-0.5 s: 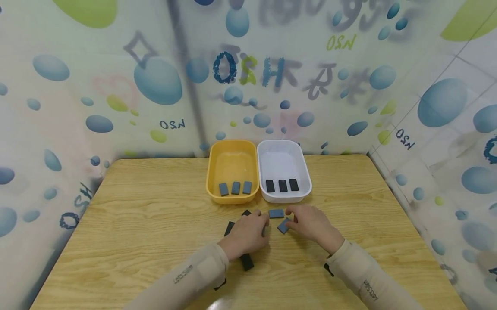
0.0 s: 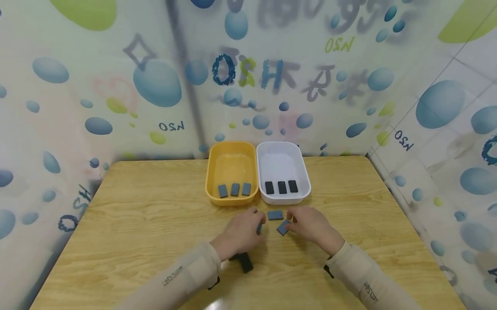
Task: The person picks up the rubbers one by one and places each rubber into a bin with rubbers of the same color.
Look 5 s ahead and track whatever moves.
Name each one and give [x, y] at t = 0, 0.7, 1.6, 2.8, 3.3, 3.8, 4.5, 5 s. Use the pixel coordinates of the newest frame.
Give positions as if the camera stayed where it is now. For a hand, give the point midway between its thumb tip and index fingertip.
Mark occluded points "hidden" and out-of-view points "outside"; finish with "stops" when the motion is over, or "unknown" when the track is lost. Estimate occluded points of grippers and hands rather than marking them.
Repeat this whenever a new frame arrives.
blue rubber: [259, 228] [247, 209] [226, 179] [227, 171] hidden hidden hidden [224, 176]
left hand: [260, 231] [248, 211] [228, 181] [225, 173] [223, 173] [223, 174] [223, 169] [224, 167]

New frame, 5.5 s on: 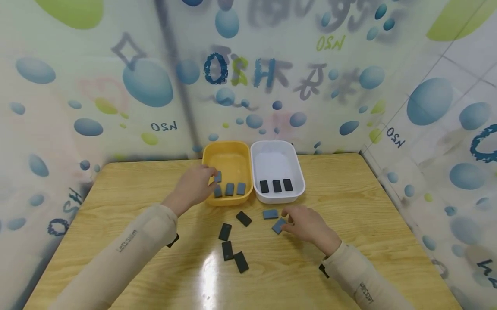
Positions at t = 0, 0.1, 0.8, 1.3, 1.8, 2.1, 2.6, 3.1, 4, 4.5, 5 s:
black rubber: [244, 219] [244, 219] [244, 219] [244, 219] [244, 219] [244, 219] [243, 219] [241, 220] [242, 219] [254, 220] [263, 217]
left hand: [214, 181] [216, 184] [218, 206] [215, 216] [215, 220] stops
right hand: [277, 223] [276, 223] [271, 228] [264, 229] [252, 228] [246, 228] [241, 223] [235, 222] [239, 219] [248, 221] [257, 218]

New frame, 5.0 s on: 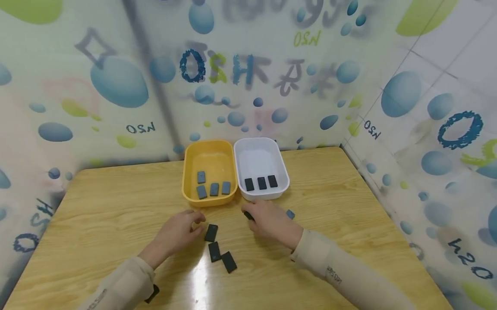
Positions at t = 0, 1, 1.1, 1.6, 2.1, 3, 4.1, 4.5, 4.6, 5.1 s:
black rubber: [248, 215] [257, 181] [257, 180] [255, 173] [251, 167] [245, 171] stops
right hand: [242, 217] [250, 184] [250, 182] [249, 175] [245, 170] [240, 171] [239, 166] [242, 167] [243, 169] [249, 179]

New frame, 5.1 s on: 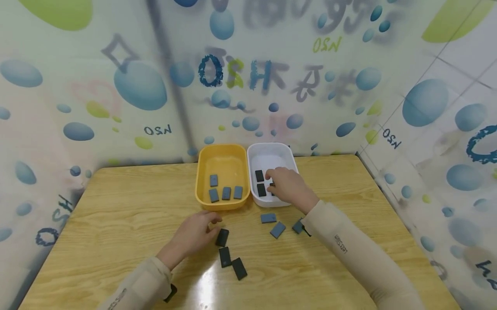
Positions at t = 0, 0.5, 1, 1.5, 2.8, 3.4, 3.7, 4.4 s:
blue rubber: [268, 218] [268, 218] [268, 218] [268, 218] [271, 220] [267, 223] [262, 226] [254, 229]
left hand: [216, 226] [223, 226] [235, 227] [253, 231] [268, 220] [265, 224] [263, 226] [255, 231]
right hand: [263, 184] [263, 207] [271, 227] [278, 231] [281, 236] stops

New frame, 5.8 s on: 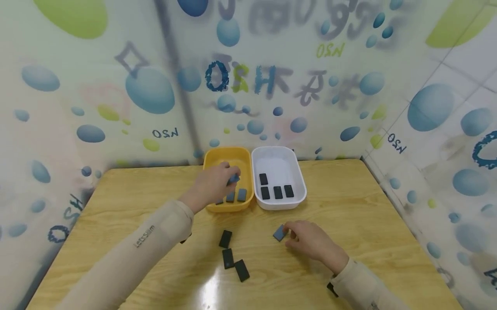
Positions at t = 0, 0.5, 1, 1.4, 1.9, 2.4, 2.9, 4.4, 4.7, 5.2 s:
left hand: [234, 182] [233, 172] [231, 174] [229, 177] [229, 180] [229, 180] [231, 182] [228, 201] [227, 213] [224, 226]

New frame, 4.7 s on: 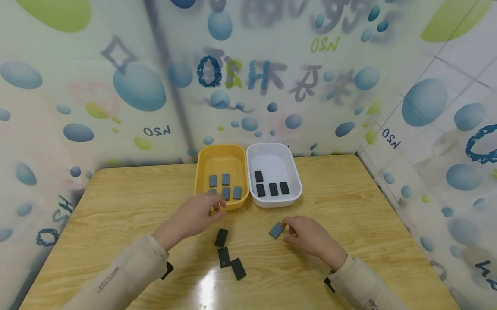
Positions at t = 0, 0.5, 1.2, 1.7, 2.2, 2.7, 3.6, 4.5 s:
black rubber: [238, 269] [238, 269] [238, 269] [237, 266] [235, 267] [237, 266] [249, 256] [267, 226]
left hand: [222, 212] [219, 226] [210, 228] stops
right hand: [278, 235] [277, 235] [238, 258] [229, 268] [226, 270] [233, 268] [244, 259] [261, 230]

